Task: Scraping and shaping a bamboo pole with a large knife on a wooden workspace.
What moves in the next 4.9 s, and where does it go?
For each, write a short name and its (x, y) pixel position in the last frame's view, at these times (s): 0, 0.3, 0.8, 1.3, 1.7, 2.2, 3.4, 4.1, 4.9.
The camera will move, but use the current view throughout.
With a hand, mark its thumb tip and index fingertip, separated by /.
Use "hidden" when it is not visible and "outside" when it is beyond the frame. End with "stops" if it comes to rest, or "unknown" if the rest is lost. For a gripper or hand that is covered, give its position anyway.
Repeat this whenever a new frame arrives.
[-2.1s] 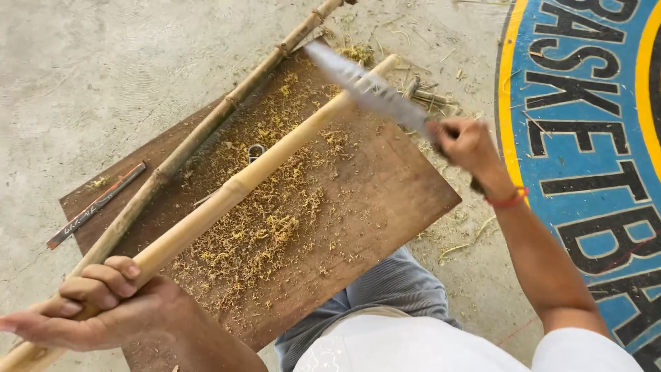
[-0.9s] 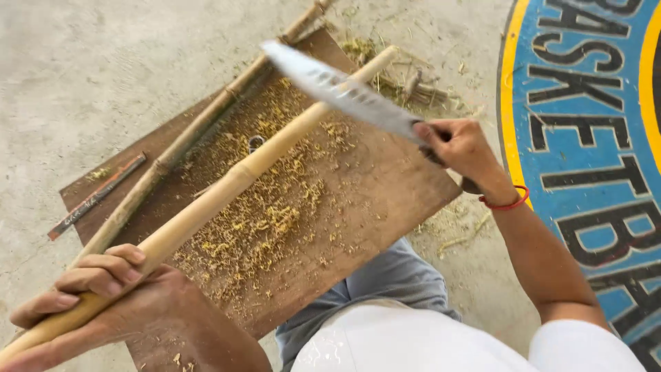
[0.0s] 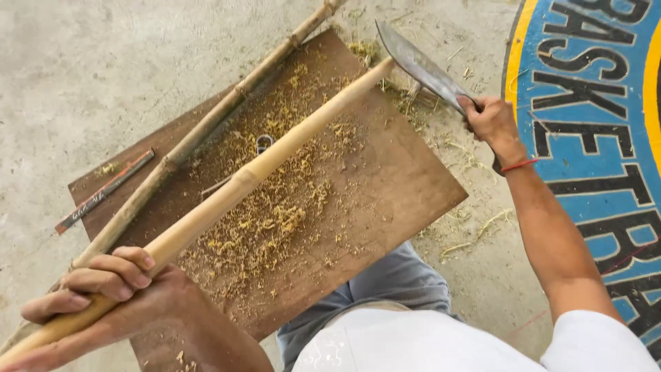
large knife with holes in the blade: (434, 79) (352, 142) (366, 128) (350, 137) (419, 88) (419, 87) (392, 104) (359, 133) (431, 74)
pale scraped bamboo pole: (221, 198) (224, 198) (221, 204) (221, 194) (228, 192) (218, 190) (211, 187) (216, 194) (204, 195)
left hand: outside/(77, 297) outside/(87, 302) (46, 371)/(83, 303) (36, 367)/(94, 292) (57, 328)/(111, 277) (44, 297)/(98, 261) (49, 292)/(82, 263) (50, 307)/(86, 269) (24, 304)/(37, 281)
right hand: (451, 105)/(456, 122) (415, 149)/(416, 149) (424, 145)/(424, 146) (411, 153)/(413, 158) (447, 110)/(453, 122) (447, 113)/(449, 122) (433, 133)/(433, 135) (422, 152)/(418, 149) (456, 91)/(461, 103)

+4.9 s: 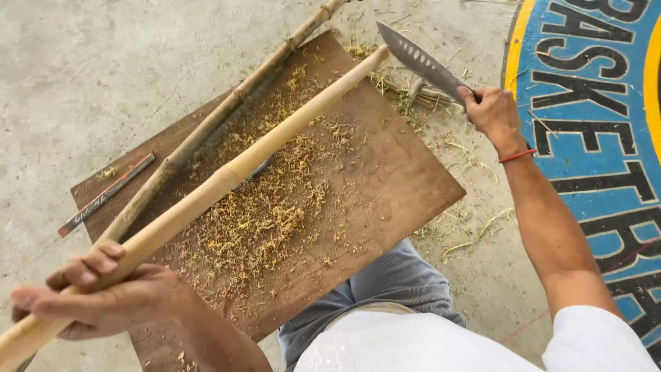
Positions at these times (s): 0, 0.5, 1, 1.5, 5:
large knife with holes in the blade: (433, 72) (418, 64) (418, 64) (418, 68) (397, 74)
pale scraped bamboo pole: (207, 194) (225, 205) (226, 201) (235, 204) (254, 204)
left hand: (31, 301)/(44, 278) (50, 339)/(110, 311) (57, 321)/(122, 303) (57, 330)/(108, 317) (162, 239)/(152, 244)
right hand: (457, 89)/(463, 101) (441, 86)/(442, 97) (436, 90)/(436, 100) (440, 96)/(441, 105) (422, 102)/(418, 131)

